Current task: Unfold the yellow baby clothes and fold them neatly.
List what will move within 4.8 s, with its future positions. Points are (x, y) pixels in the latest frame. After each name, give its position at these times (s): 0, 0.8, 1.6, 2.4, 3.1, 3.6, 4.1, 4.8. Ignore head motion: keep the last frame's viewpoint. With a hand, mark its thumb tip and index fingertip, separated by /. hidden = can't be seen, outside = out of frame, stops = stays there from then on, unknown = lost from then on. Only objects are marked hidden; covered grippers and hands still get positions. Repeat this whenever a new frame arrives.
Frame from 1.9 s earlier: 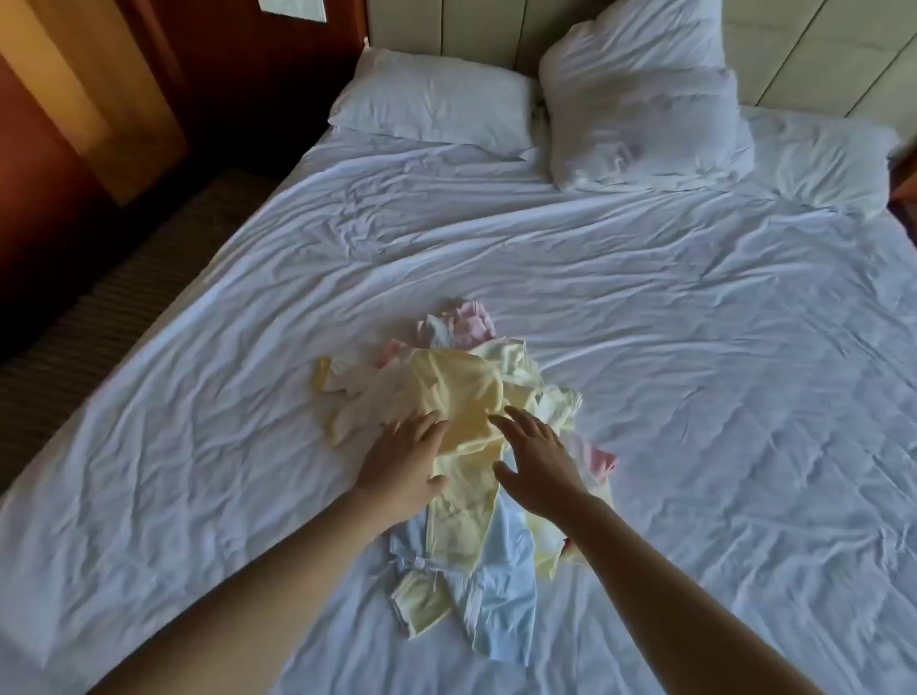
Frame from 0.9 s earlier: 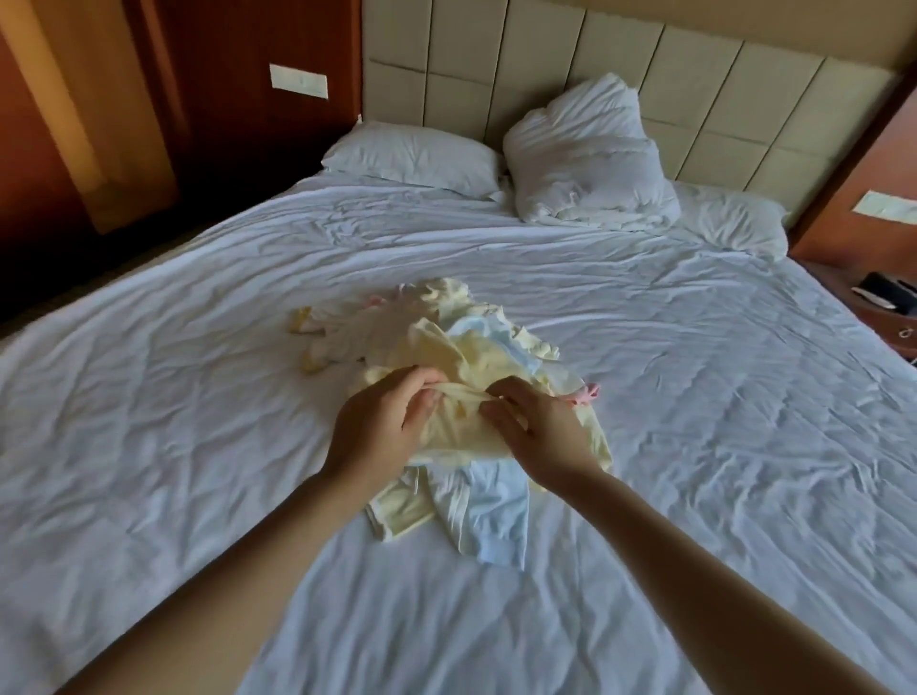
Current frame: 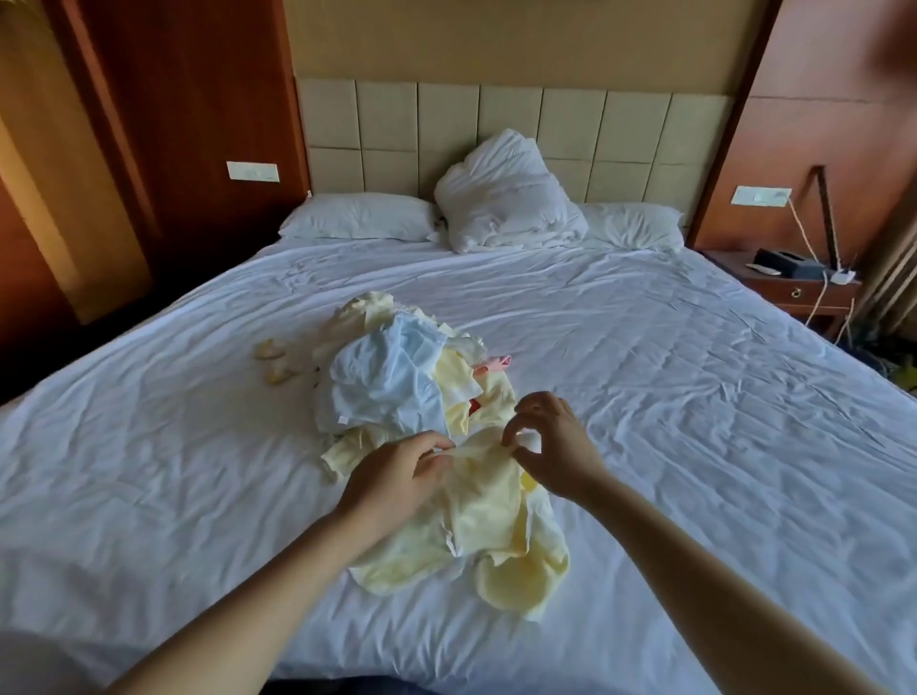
yellow baby wrap top with white collar: (470, 519) (492, 573) (549, 420) (476, 526) (477, 534) (493, 530) (492, 532) (526, 463)
left hand: (450, 456)/(455, 449) (549, 469)/(551, 472) (497, 333)/(496, 331) (466, 611)/(462, 579) (420, 586)/(424, 585) (429, 506)/(429, 513) (463, 534)/(440, 528) (457, 420)/(450, 419)
right hand: (516, 450)/(503, 445) (585, 524)/(591, 520) (599, 354)/(601, 342) (553, 563)/(538, 562) (549, 573)/(545, 573) (567, 504)/(565, 509) (564, 513)/(566, 518) (606, 421)/(604, 431)

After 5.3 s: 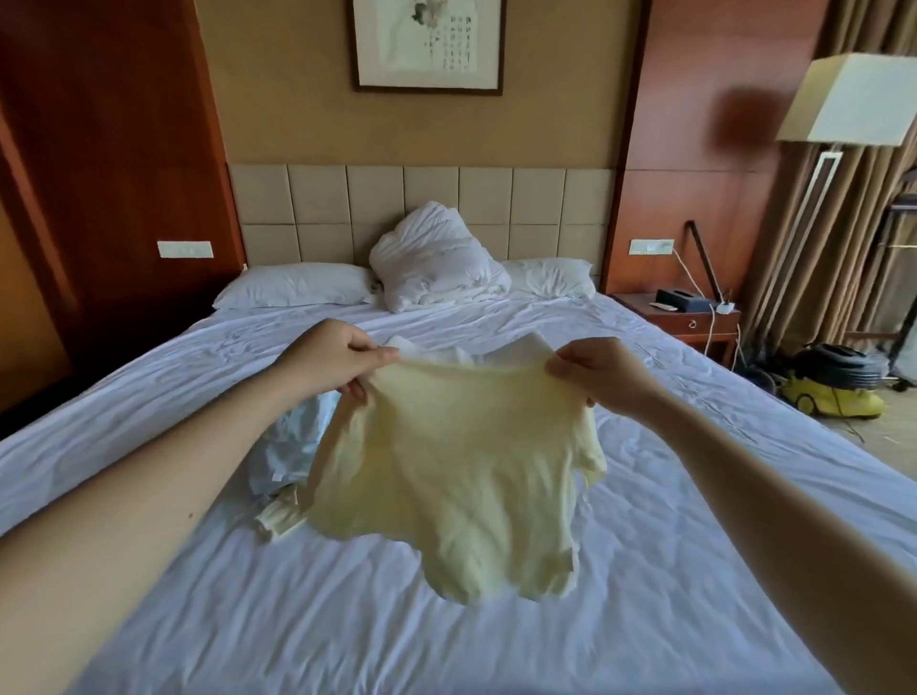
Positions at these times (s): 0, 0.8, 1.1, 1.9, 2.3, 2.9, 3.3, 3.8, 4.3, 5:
yellow baby wrap top with white collar: (461, 466) (478, 378) (476, 478) (494, 526) (496, 533) (490, 514) (503, 534) (498, 536) (488, 553) (481, 543)
left hand: (399, 351)/(386, 370) (412, 349)/(415, 351) (415, 535)/(422, 532) (487, 608)/(481, 586) (558, 623)/(560, 595) (538, 535)/(532, 537) (559, 614)/(553, 613) (531, 579)/(534, 573) (461, 575)/(470, 537) (454, 512)/(451, 499)
right hand: (551, 363)/(557, 378) (557, 351)/(553, 341) (557, 509)/(550, 512) (586, 594)/(561, 591) (599, 610)/(566, 580) (608, 533)/(582, 527) (643, 593)/(611, 577) (605, 561)/(586, 556) (492, 536)/(503, 514) (493, 568)/(493, 573)

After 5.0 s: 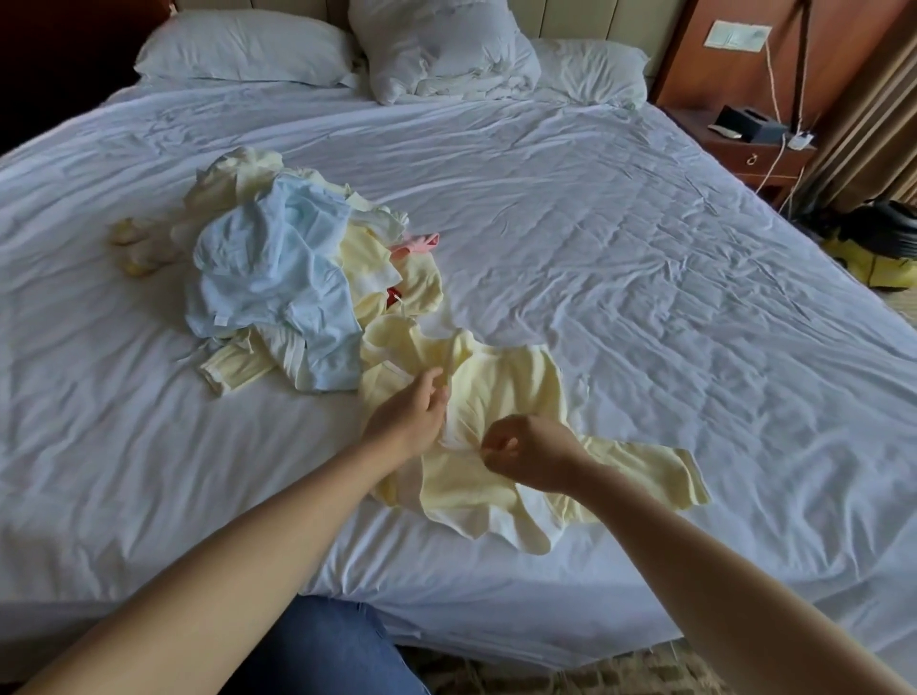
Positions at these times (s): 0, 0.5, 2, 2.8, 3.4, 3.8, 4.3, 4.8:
yellow baby wrap top with white collar: (476, 423) (491, 430) (495, 412) (506, 426) stops
left hand: (446, 384)/(442, 365) (481, 366)/(474, 342) (499, 459)/(520, 426) (488, 461)/(492, 456) (566, 532)/(563, 517) (562, 539)/(549, 535) (586, 521)/(589, 502) (560, 490)/(563, 483)
right hand: (488, 454)/(487, 458) (543, 354)/(534, 336) (523, 510)/(547, 485) (570, 531)/(572, 531) (648, 500)/(632, 487) (684, 493)/(660, 485) (714, 501)/(690, 488) (653, 461)/(629, 461)

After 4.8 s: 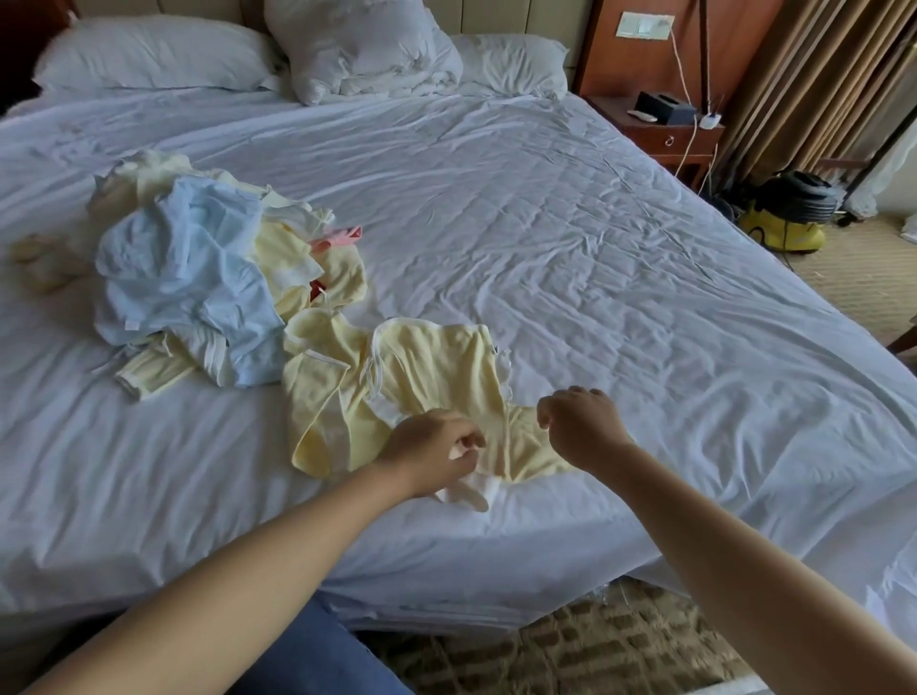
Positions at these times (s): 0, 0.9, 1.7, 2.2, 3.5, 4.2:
yellow baby wrap top with white collar: (418, 394) (404, 404) (398, 406) (372, 400) (404, 414) (391, 404)
left hand: (474, 449)/(479, 443) (256, 395)/(248, 384) (321, 420)/(316, 411) (320, 391)/(291, 370) (356, 383)/(341, 369) (340, 374)/(319, 376)
right hand: (560, 414)/(541, 417) (347, 380)/(326, 369) (305, 354)/(304, 330) (306, 309)/(314, 310) (353, 325)/(365, 301) (360, 304)/(365, 306)

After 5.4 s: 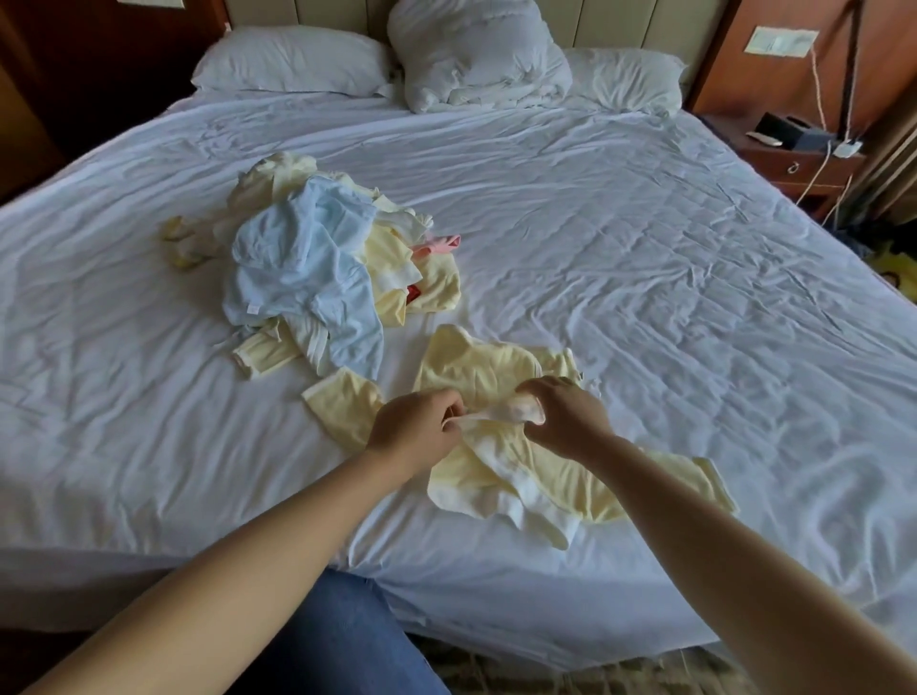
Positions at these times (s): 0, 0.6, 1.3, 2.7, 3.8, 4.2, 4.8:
left hand: (453, 419)/(460, 413) (488, 477)/(467, 477) (485, 390)/(480, 385) (466, 472)/(444, 443) (327, 414)/(310, 394) (315, 397)/(300, 400) (298, 374)/(310, 386)
right hand: (525, 422)/(515, 385) (544, 423)/(534, 435) (514, 360)/(516, 354) (487, 449)/(502, 394) (405, 441)/(399, 405) (387, 458)/(402, 406) (384, 465)/(400, 406)

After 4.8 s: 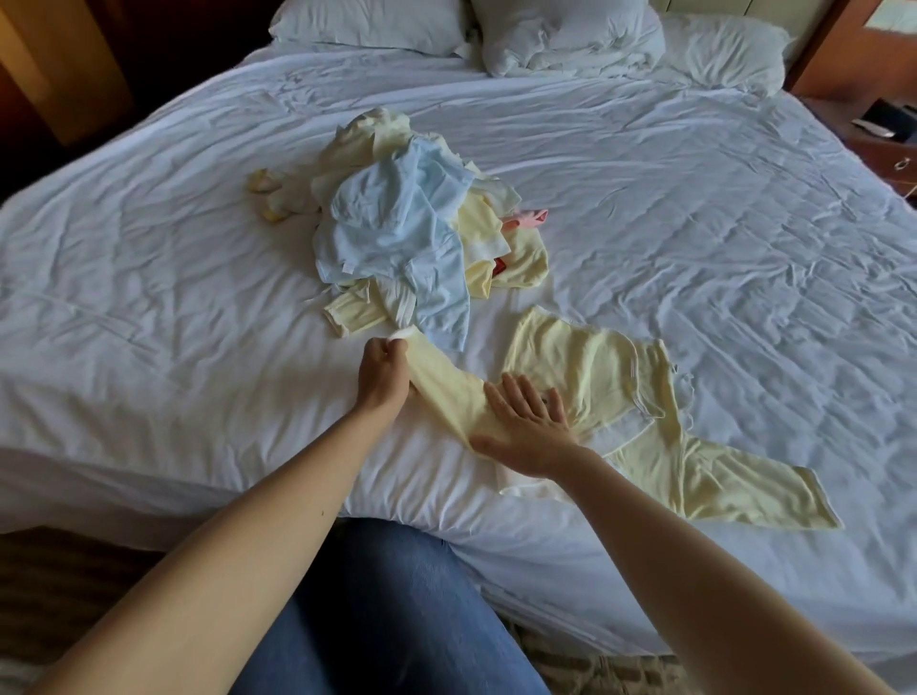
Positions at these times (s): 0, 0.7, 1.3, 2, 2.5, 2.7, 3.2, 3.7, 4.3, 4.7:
yellow baby wrap top with white collar: (590, 416) (599, 420) (587, 413) (587, 413) (587, 413) (590, 413) (615, 418) (605, 420) (597, 411) (597, 411)
left hand: (403, 338)/(405, 351) (581, 393)/(567, 401) (542, 426)/(552, 385) (613, 462)/(608, 403) (721, 506)/(710, 446) (734, 517)/(721, 457) (721, 468)/(713, 442) (603, 405)/(581, 388) (589, 463)/(596, 416) (576, 477)/(586, 418)
right hand: (473, 437)/(487, 380) (635, 489)/(651, 433) (594, 440)/(592, 400) (676, 459)/(668, 420) (763, 476)/(753, 442) (768, 470)/(766, 451) (756, 436)/(770, 434) (678, 398)/(655, 395) (615, 480)/(619, 425) (618, 498)/(624, 436)

